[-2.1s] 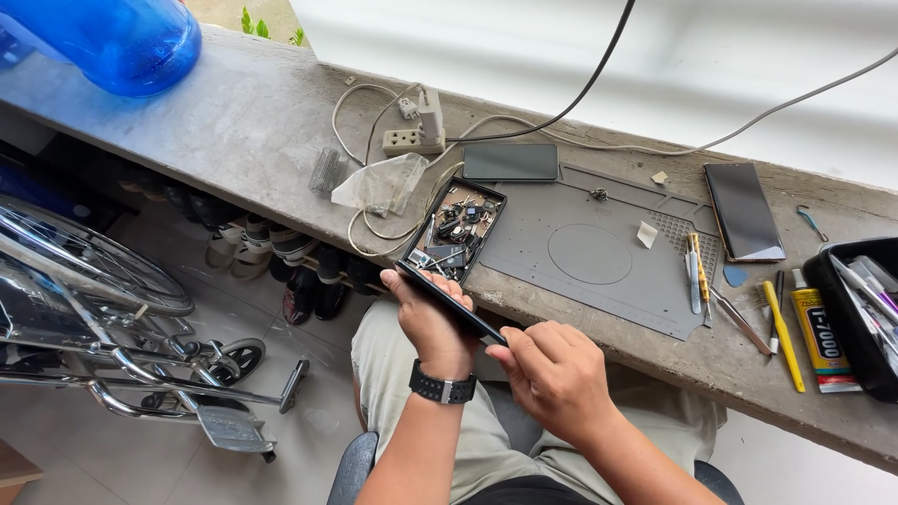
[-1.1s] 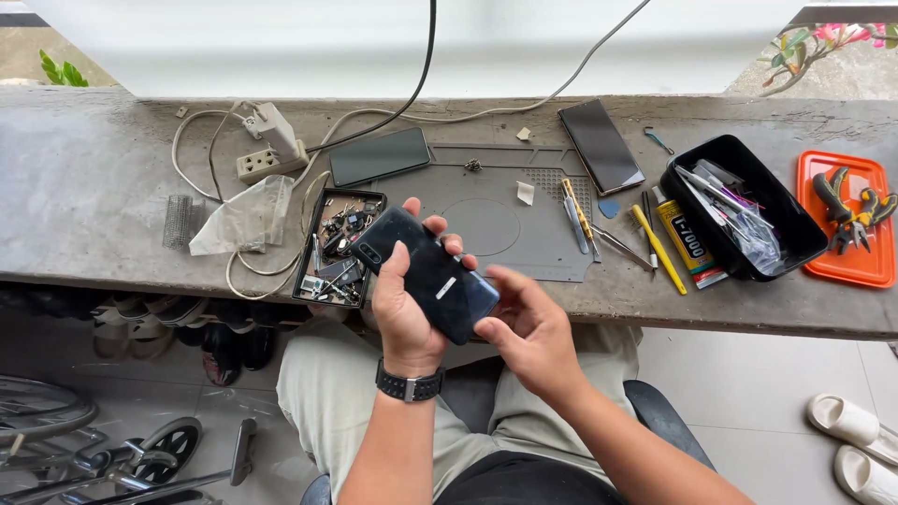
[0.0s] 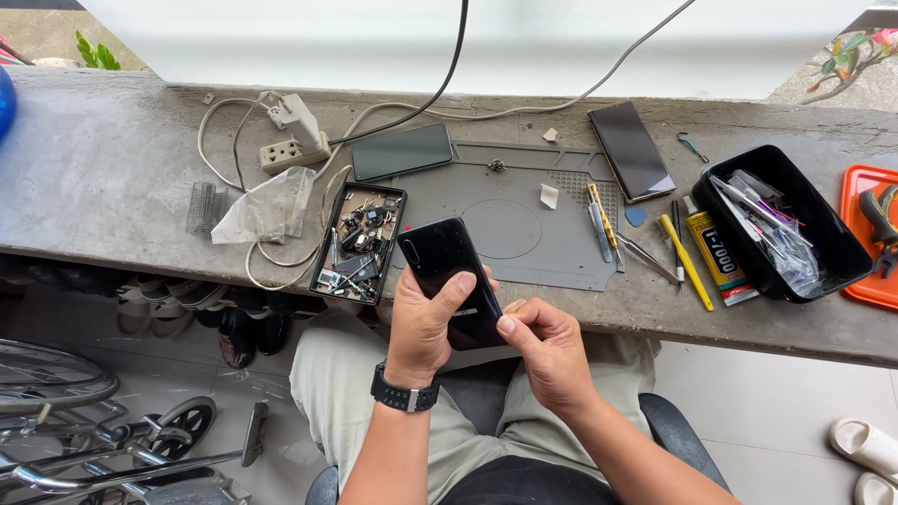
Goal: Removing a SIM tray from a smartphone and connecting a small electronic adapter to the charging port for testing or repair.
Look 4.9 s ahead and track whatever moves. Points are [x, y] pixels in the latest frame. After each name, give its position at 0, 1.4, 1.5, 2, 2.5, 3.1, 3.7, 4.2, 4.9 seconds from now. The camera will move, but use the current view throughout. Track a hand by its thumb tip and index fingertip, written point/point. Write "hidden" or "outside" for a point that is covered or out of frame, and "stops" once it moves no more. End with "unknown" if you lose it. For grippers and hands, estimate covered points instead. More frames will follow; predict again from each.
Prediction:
black smartphone with white sticker: [452, 283] [485, 330] [485, 330] [491, 340] [491, 325] [486, 325] [480, 333] [466, 337] [427, 314]
left hand: [477, 279]/[468, 260] [499, 352]/[498, 338] [498, 350]/[498, 336] [499, 356]/[500, 344] [491, 340]/[490, 332] [486, 337]/[494, 322] [499, 345]/[489, 337] [478, 329]/[479, 304] [429, 293]/[420, 279]
right hand: [502, 319]/[507, 332] [522, 322]/[513, 316] [520, 317]/[518, 317] [511, 323]/[538, 321] [509, 311]/[508, 303] [514, 310]/[505, 302] [516, 305]/[499, 294] [500, 324]/[489, 299] [520, 309]/[523, 354]

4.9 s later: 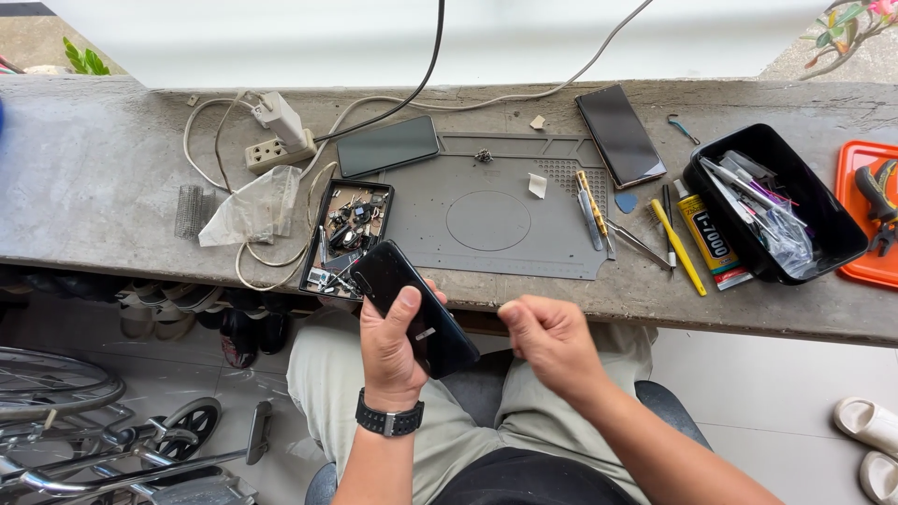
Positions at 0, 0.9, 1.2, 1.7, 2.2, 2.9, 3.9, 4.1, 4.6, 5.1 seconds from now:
black smartphone with white sticker: [414, 309] [448, 331] [468, 344] [461, 345] [465, 343] [493, 296] [456, 280] [439, 295] [387, 320] [364, 327]
left hand: [416, 288]/[406, 274] [460, 319]/[461, 308] [484, 335]/[479, 301] [485, 328]/[475, 295] [478, 327]/[475, 299] [455, 306]/[486, 304] [429, 279]/[450, 292] [382, 267]/[401, 299] [309, 290]/[350, 273] [285, 305]/[317, 279]
right hand: [506, 301]/[511, 346] [486, 324]/[480, 310] [486, 312]/[479, 296] [482, 308]/[474, 292] [485, 298]/[475, 284] [534, 231]/[519, 249] [493, 307]/[477, 327] [488, 317]/[485, 336] [425, 327]/[453, 351] [397, 326]/[432, 349]

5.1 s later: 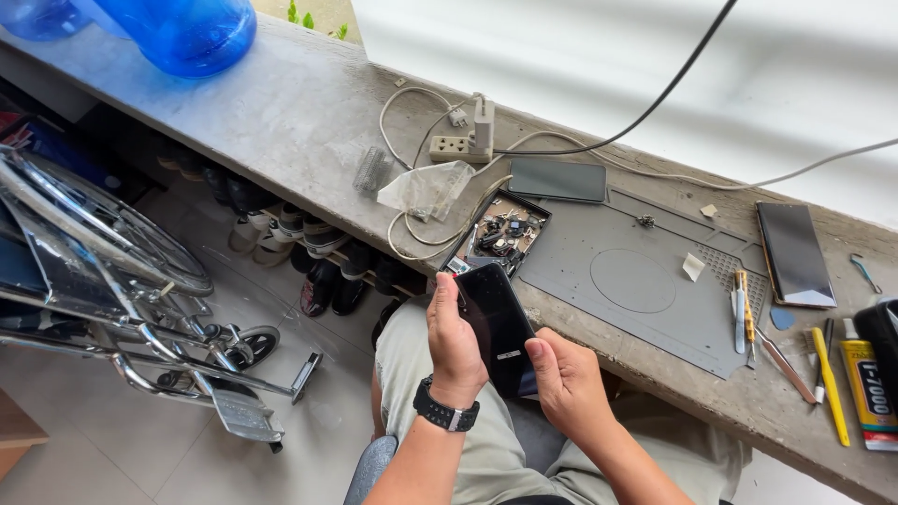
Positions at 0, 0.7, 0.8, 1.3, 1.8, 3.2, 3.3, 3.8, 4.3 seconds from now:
black smartphone with white sticker: [498, 328] [452, 320] [427, 326] [366, 326] [352, 326] [458, 194] [459, 209] [424, 274] [563, 353]
white charging cable: [403, 255] [403, 255] [403, 255] [403, 255] [419, 240] [532, 351] [540, 355] [546, 380] [511, 290]
large crumpled clear plastic bag: [427, 189] [427, 189] [427, 189] [427, 189] [427, 189] [457, 148] [457, 153] [473, 187] [473, 187]
left hand: [437, 280]/[466, 268] [456, 296]/[466, 277] [420, 299]/[443, 276] [343, 304]/[372, 280] [331, 307]/[364, 276] [461, 172]/[477, 161] [465, 186]/[470, 183] [419, 251]/[456, 229] [565, 330]/[607, 309]
right hand: [535, 340]/[555, 375] [474, 386]/[480, 347] [478, 365]/[481, 354] [436, 247]/[434, 241] [430, 193]/[419, 194] [604, 290]/[584, 276] [643, 295]/[617, 289] [713, 319]/[659, 304] [611, 361]/[589, 365]

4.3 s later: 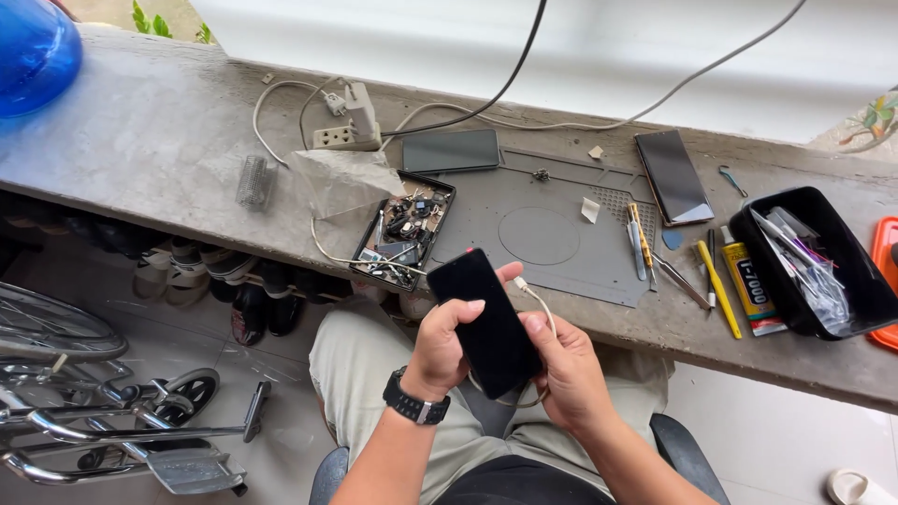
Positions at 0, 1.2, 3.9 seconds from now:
black smartphone with white sticker: [484, 323] [457, 288] hidden
white charging cable: [421, 274] [480, 381] [485, 301]
left hand: [476, 301]/[516, 269] [447, 251]/[447, 235] unknown
right hand: [531, 318]/[513, 327] [517, 284]/[519, 318] [618, 298]/[584, 274]

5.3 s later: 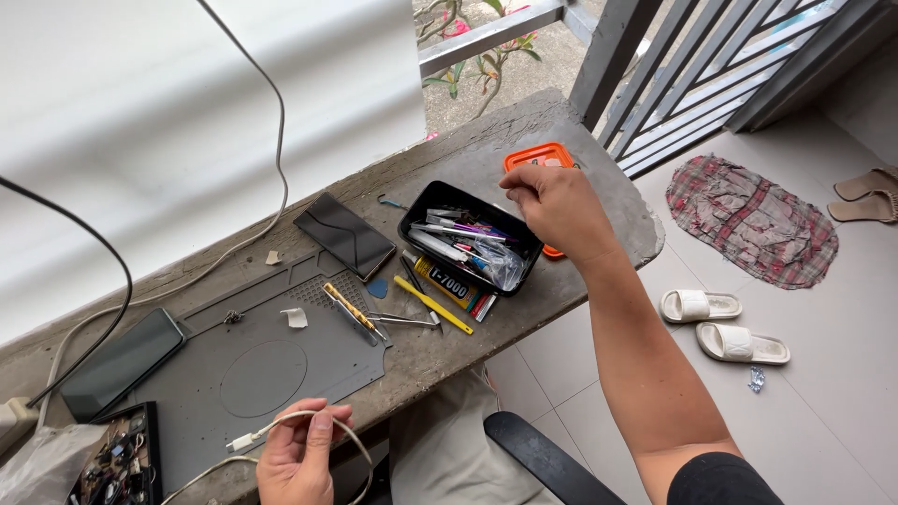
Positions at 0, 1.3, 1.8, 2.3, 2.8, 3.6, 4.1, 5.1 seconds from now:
white charging cable: [232, 462] [228, 452] [138, 497] outside [132, 501] [146, 490] [141, 495] [156, 478]
small clear plastic pouch: hidden [504, 200] [309, 415] [281, 445] [281, 439] [310, 438] [295, 420] [298, 400]
small dark electronic adapter: hidden hidden [331, 417] [294, 456] [293, 439] [327, 424] [322, 394] hidden
left hand: [324, 414]/[326, 405] [330, 424]/[336, 417] [296, 438]/[287, 423] [274, 460]/[277, 448] [266, 460]/[281, 455] [274, 468]/[278, 473] [231, 452]/[252, 439] [298, 428]/[285, 417]
right hand: [512, 192]/[501, 189] [514, 226]/[508, 207] [344, 426]/[324, 406] [299, 474]/[277, 440] [304, 451]/[289, 430] [318, 427]/[306, 398] [313, 402]/[310, 364] [295, 420]/[311, 362]

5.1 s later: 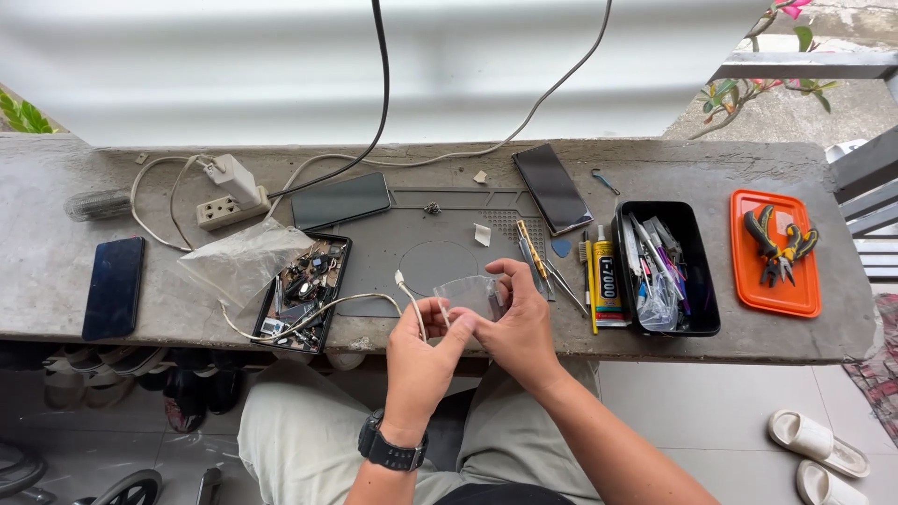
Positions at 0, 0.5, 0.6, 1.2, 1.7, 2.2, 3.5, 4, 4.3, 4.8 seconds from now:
white charging cable: [351, 296] [338, 303] [338, 304] [328, 307] [326, 307] [326, 308] [328, 310] [323, 312] stops
small clear plastic pouch: [469, 299] [453, 301] [439, 304] [433, 315] [426, 323] [435, 314] [474, 310] [468, 314] [466, 313] [454, 310]
left hand: [466, 320]/[452, 306] [450, 308]/[441, 297] [454, 308]/[444, 299] [444, 323]/[442, 311] [432, 321]/[425, 308] [446, 330]/[444, 321] [434, 317]/[442, 303] [436, 317]/[434, 303] [436, 315]/[432, 299] [420, 310]/[416, 301]
right hand: [456, 314]/[490, 275] [467, 296]/[486, 263] [462, 301]/[479, 265] [444, 320]/[448, 284] [453, 306]/[452, 284] [447, 332]/[449, 303] [470, 319]/[464, 306] [470, 315]/[456, 320] [467, 325]/[460, 311] [460, 329]/[459, 314]

